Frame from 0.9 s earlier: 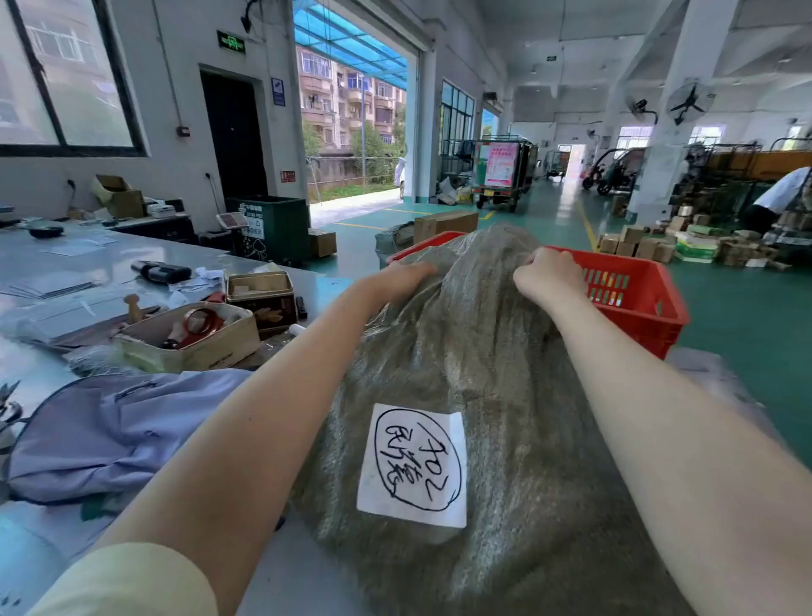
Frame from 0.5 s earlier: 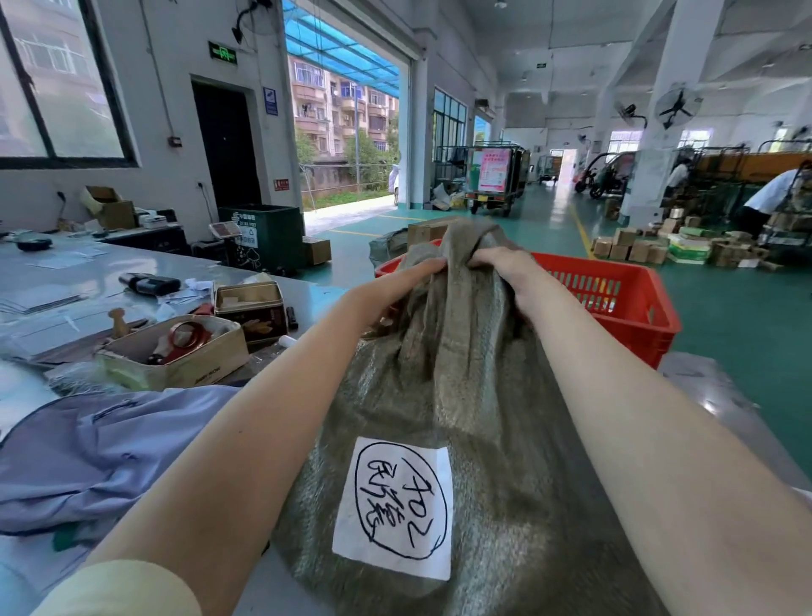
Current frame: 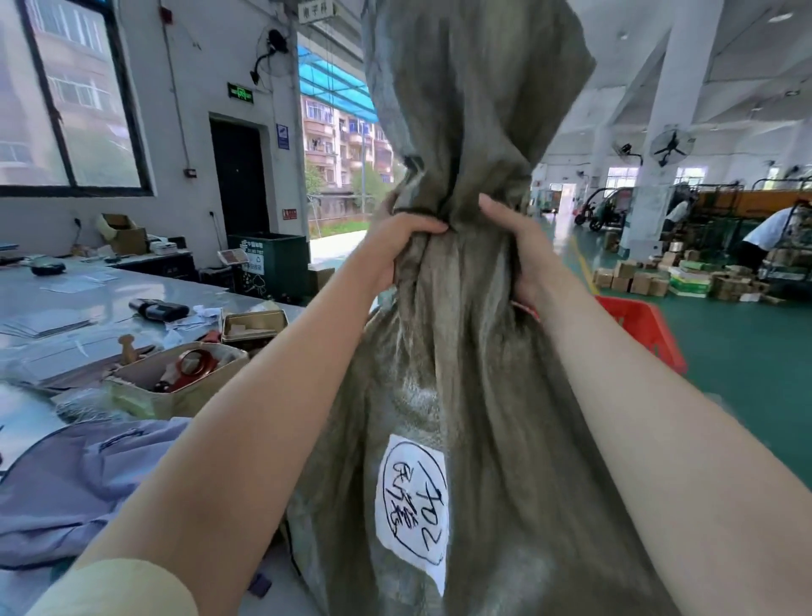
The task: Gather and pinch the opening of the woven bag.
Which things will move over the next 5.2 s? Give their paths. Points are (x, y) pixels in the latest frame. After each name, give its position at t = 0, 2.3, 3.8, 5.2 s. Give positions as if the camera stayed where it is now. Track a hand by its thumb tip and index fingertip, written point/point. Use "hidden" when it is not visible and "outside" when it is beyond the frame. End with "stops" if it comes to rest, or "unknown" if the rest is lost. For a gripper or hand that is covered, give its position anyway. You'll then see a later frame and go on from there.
grey-green woven bag: (469, 368) (480, 347) (495, 421) (486, 501)
left hand: (451, 239)/(433, 203) (435, 178)/(449, 194) (501, 269)/(502, 281) (492, 314)/(487, 311)
right hand: (468, 205)/(446, 208) (467, 227)/(476, 212) (456, 293)/(471, 286) (454, 346)/(463, 314)

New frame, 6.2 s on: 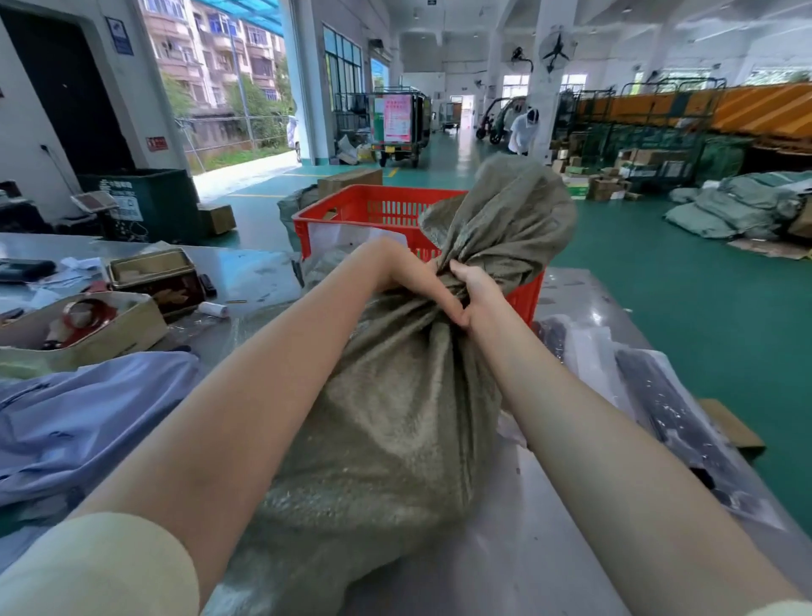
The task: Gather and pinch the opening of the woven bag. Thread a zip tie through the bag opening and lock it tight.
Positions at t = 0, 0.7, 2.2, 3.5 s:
grey-green woven bag: (387, 400) (393, 385) (491, 413) (491, 413)
left hand: (466, 331)/(441, 283) (562, 433)/(550, 366) (688, 478)/(673, 474) (693, 554)/(686, 559)
right hand: (447, 263)/(432, 261) (564, 388)/(558, 399) (726, 508)/(701, 486) (682, 533)/(684, 528)

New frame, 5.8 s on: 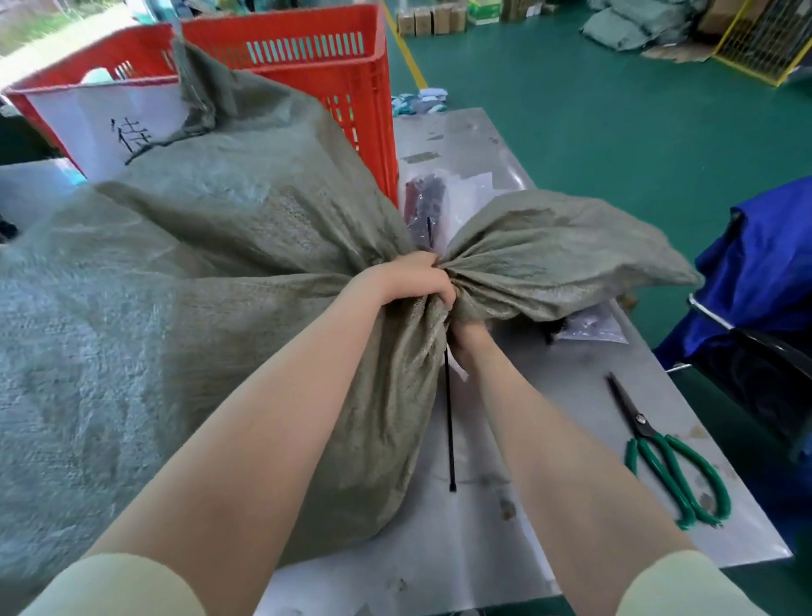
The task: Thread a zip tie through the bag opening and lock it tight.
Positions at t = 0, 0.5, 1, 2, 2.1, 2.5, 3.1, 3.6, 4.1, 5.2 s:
grey-green woven bag: (235, 298) (223, 299) (232, 299) (253, 280) (246, 278) (235, 301) stops
black zip tie: hidden (435, 404) (460, 369) (486, 296) (477, 271) (468, 284) (478, 296) (472, 298) (479, 292) (472, 310)
left hand: (455, 311)/(454, 294) (451, 305)/(455, 283) (445, 251)/(437, 271) (439, 266)/(434, 268) (432, 269)/(431, 274) (452, 229)/(455, 254) (467, 257)/(456, 278) (474, 261)/(458, 274) (476, 274)/(464, 278) (477, 280)/(475, 275)

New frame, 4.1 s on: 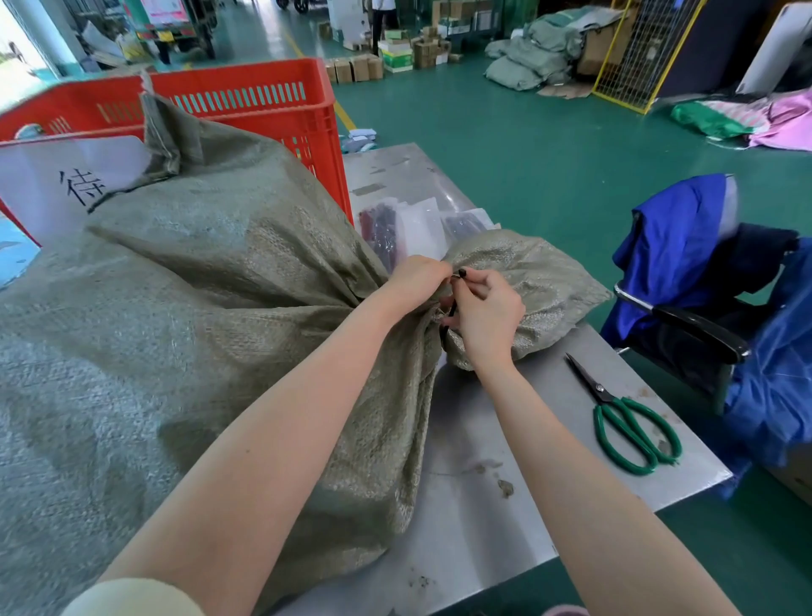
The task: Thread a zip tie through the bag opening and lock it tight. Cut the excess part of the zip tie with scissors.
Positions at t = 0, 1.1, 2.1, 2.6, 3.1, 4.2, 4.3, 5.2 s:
grey-green woven bag: (228, 330) (228, 330) (220, 343) (217, 332) (215, 339) (222, 334) (224, 350) (224, 350)
black zip tie: (454, 292) (448, 311) (438, 311) (418, 329) (416, 334) (434, 362) (421, 339) (421, 339)
left hand: (448, 278)/(441, 281) (449, 284)/(445, 281) (428, 307)/(433, 300) (398, 307)/(410, 312) (398, 304)/(405, 314) (403, 303)/(432, 312) (445, 291)/(476, 296) (583, 415)/(606, 431)
right hand: (458, 280)/(456, 274) (458, 290)/(454, 285) (444, 317)/(448, 324) (447, 339)/(448, 348) (428, 353)/(429, 366) (451, 349)/(442, 369) (475, 353)/(466, 366) (615, 452)/(639, 456)

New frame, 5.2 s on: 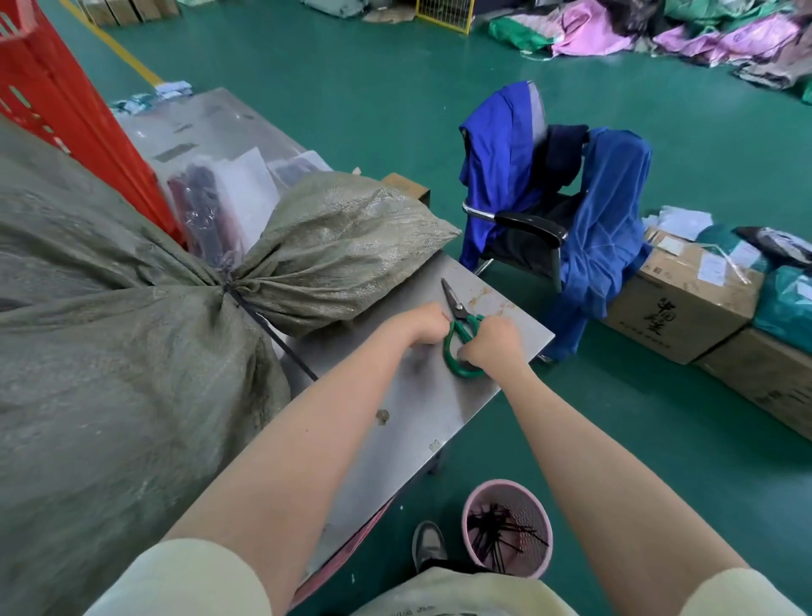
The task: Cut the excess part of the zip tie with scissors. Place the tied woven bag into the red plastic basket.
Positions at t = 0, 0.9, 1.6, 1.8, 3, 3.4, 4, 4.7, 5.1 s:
grey-green woven bag: (133, 343) (133, 343) (133, 343) (133, 343) (133, 343) (133, 343) (133, 343) outside outside
black zip tie: (251, 311) (223, 289) (223, 273) (224, 273) (228, 278) (228, 278) (228, 278) (228, 278) (167, 225)
green-handled scissors: (463, 328) (315, 279) (257, 280) (247, 278) (378, 284) (475, 334) (458, 331) (366, 341) (366, 341)
black zip tie tail piece: hidden hidden hidden hidden (166, 406) (421, 373) (430, 349) (62, 500) (62, 500)
left hand: (433, 327)/(451, 335) (216, 294)/(202, 271) (197, 240)/(210, 241) (193, 241)/(207, 239) (367, 254)/(372, 262) (438, 308)/(441, 305) (409, 302)/(416, 293) (163, 266)/(191, 264) (98, 259)/(108, 246)
right hand: (468, 350)/(482, 346) (320, 293)/(351, 270) (293, 286)/(304, 258) (282, 282)/(297, 259) (397, 274)/(421, 284) (474, 337)/(493, 341) (456, 327)/(465, 326) (208, 297)/(218, 321) (167, 245)/(195, 245)

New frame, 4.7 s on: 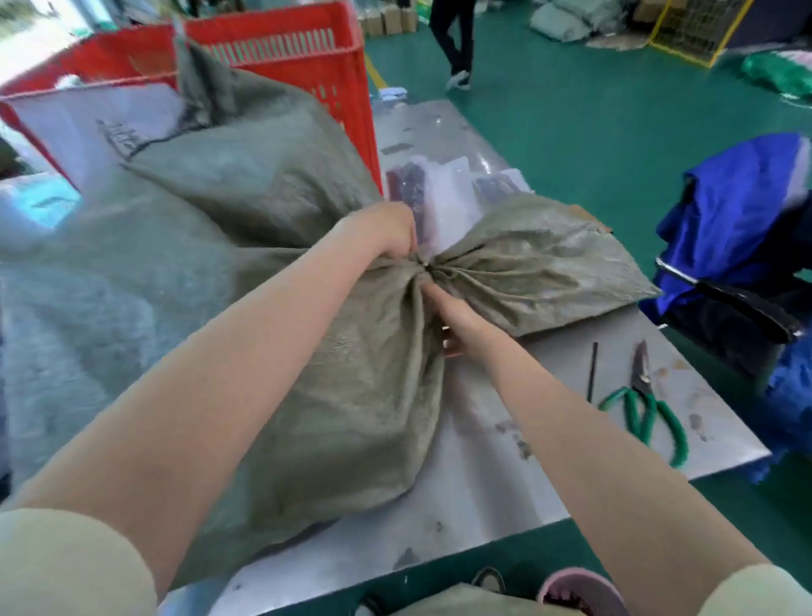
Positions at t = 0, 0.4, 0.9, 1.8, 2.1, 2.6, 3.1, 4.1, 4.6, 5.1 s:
grey-green woven bag: (241, 292) (242, 301) (260, 269) (212, 264) (209, 262) (221, 259) (237, 252) (240, 283) (178, 152) outside
black zip tie: (425, 264) (405, 212) (248, 61) (240, 95) (243, 95) (247, 94) (274, 84) (232, 138) outside outside
left hand: (398, 246)/(413, 249) (365, 228)/(366, 220) (167, 86)/(208, 93) (202, 117)/(195, 121) (222, 96)/(222, 100) (164, 94)/(197, 74) (267, 125)/(187, 43) (241, 237)/(178, 186) outside outside
right hand: (416, 281)/(410, 303) (402, 229)/(416, 234) (237, 31)/(261, 50) (268, 105)/(276, 100) (187, 53)/(227, 93) (262, 91)/(256, 64) (295, 66)/(274, 57) (251, 144)/(268, 129) outside outside

